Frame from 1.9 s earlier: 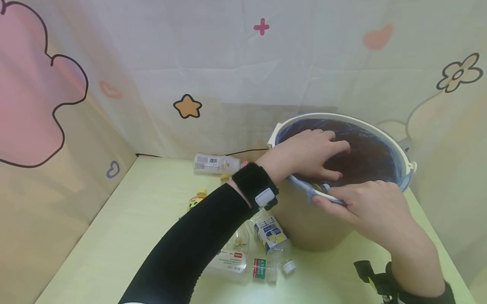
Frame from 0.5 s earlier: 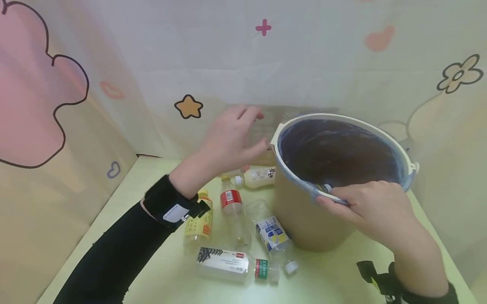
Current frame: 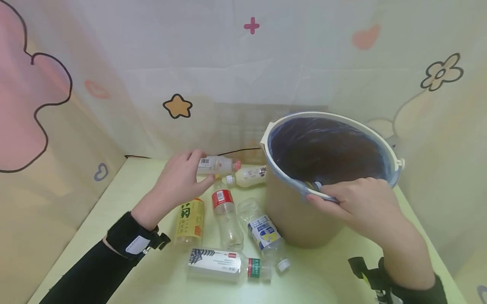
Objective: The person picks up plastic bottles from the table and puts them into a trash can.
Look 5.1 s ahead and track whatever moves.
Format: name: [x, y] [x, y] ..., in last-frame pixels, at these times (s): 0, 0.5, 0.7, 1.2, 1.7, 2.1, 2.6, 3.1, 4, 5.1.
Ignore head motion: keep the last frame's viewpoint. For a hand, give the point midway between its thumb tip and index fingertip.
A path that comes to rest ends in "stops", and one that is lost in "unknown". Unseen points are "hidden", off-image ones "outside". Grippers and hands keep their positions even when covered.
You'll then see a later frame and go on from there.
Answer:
yellow-label tea bottle: [190, 220] [190, 220] [190, 220] [190, 220] [189, 220] [188, 217] [185, 212] [185, 212] [199, 160] [316, 105]
left hand: [216, 167] [203, 196] [201, 205] [201, 211] [200, 212] [197, 211] [195, 210] [195, 209] [207, 157] [312, 104]

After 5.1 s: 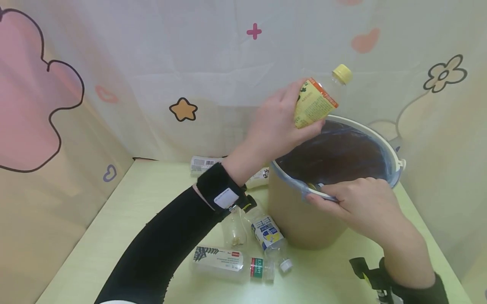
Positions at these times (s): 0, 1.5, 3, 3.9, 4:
yellow-label tea bottle: [312, 106] [328, 163] [303, 178] stops
left hand: [313, 106] [324, 166] [329, 164] [301, 146] [284, 149]

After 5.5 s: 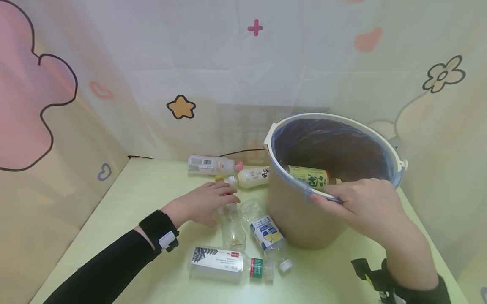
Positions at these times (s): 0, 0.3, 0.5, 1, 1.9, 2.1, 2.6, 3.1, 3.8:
clear bottle with red label and yellow cap: [231, 217] [231, 217] [231, 217] [219, 219] [207, 207] [207, 204] [206, 203] [202, 180] [226, 123]
left hand: [232, 209] [233, 209] [233, 210] [223, 214] [210, 205] [210, 203] [209, 204] [207, 182] [229, 126]

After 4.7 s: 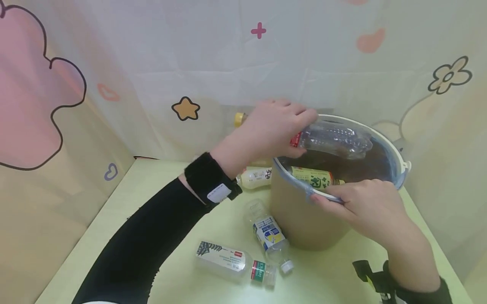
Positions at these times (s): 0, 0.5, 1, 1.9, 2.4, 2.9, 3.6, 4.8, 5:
clear bottle with red label and yellow cap: [312, 135] [329, 162] [329, 166] [324, 170] [316, 175] stops
left hand: [307, 137] [320, 158] [319, 163] [319, 167] [322, 169] [323, 158] [283, 144] [238, 247] [236, 250]

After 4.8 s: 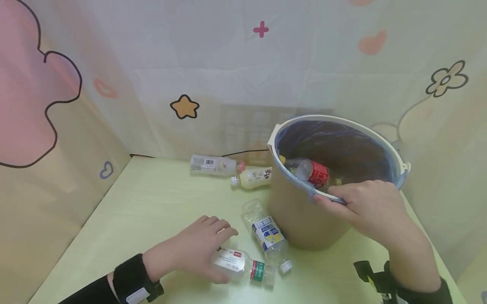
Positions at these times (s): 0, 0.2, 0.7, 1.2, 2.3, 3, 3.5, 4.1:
clear bottle with white label and green neck band: [234, 263] [234, 263] [233, 262] [233, 261] [216, 257] [205, 242] [198, 202] [214, 158]
left hand: [238, 248] [236, 251] [237, 253] [239, 254] [225, 249] [214, 236] [208, 201] [219, 161]

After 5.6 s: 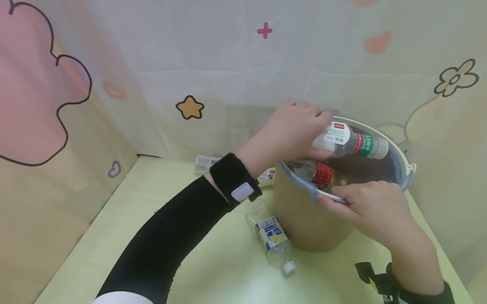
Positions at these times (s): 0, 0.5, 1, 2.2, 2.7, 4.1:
clear bottle with white label and green neck band: [335, 139] [338, 156] [337, 152] [332, 151] stops
left hand: [328, 139] [332, 156] [336, 151] [325, 140] [274, 154] [271, 227]

